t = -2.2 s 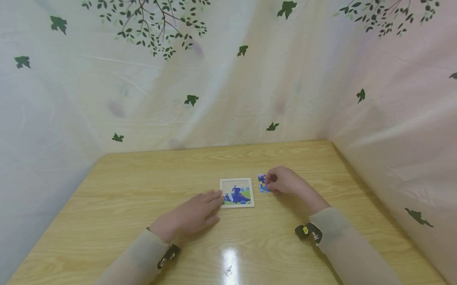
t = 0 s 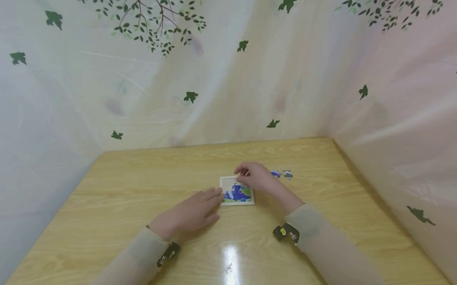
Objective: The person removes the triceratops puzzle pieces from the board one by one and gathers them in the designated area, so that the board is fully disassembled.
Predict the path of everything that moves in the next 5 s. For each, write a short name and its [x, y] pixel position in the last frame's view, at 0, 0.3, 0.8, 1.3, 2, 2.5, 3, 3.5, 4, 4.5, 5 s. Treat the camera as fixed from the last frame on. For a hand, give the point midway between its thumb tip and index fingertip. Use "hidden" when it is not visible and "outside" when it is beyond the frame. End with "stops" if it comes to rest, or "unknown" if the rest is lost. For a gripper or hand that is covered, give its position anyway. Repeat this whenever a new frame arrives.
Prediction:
dark blue puzzle piece: [236, 189] [236, 189] [236, 189] [236, 189] [236, 190] [237, 188] [237, 187] [237, 185] [249, 177] [264, 175] [276, 177]
right hand: [237, 177] [236, 181] [236, 186] [236, 187] [237, 186] [237, 186] [237, 186] [237, 180] [248, 171] [265, 168] [278, 171]

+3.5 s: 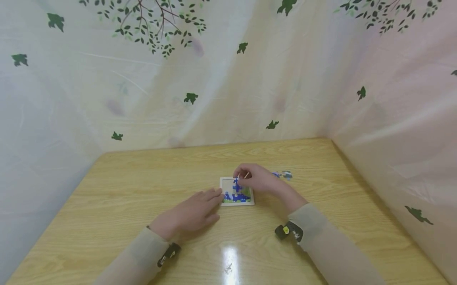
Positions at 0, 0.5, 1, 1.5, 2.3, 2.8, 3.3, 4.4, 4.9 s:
dark blue puzzle piece: [237, 185] [248, 178] [263, 175] [276, 178] [277, 185] [277, 187] stops
right hand: [237, 181] [247, 171] [265, 168] [277, 171] [278, 180] stops

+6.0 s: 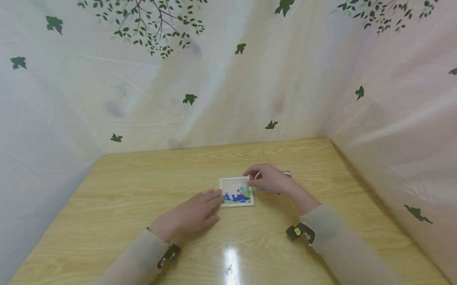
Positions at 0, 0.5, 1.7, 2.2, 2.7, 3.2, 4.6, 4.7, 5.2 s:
right hand: [247, 179] [241, 186] [241, 191] stops

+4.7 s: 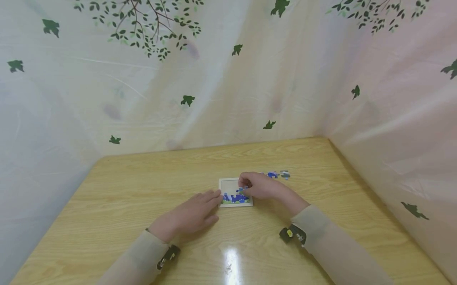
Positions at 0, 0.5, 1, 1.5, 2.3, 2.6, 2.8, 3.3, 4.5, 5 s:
light blue and green puzzle piece: [243, 190] [243, 189] [243, 189] [242, 189] [258, 176] [270, 173] [279, 173] [284, 178] [286, 185] [286, 186]
right hand: [243, 191] [243, 190] [244, 190] [243, 190] [258, 175] [271, 173] [278, 174] [288, 177] [289, 183] [288, 184]

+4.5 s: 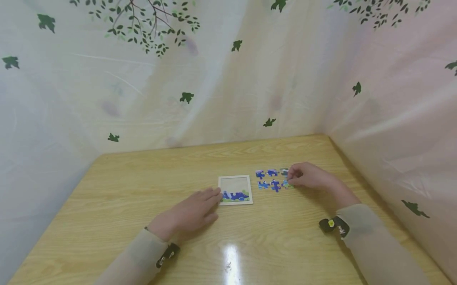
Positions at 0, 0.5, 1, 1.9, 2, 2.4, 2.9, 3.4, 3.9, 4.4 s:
right hand: [289, 182] [288, 182] [289, 182] [266, 168] [259, 169] [234, 177] [226, 188] [226, 193] stops

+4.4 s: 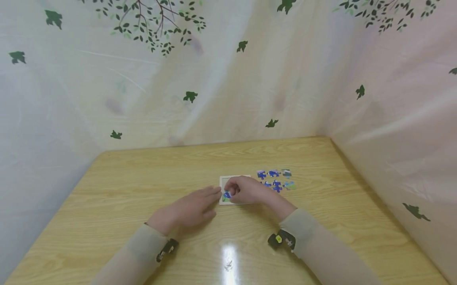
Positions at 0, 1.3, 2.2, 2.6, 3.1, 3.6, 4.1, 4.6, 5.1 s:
blue and green corner puzzle piece: [226, 196] [229, 190] [262, 183] [266, 193] [266, 196] stops
right hand: [230, 196] [231, 183] [263, 180] [268, 189] [267, 193] stops

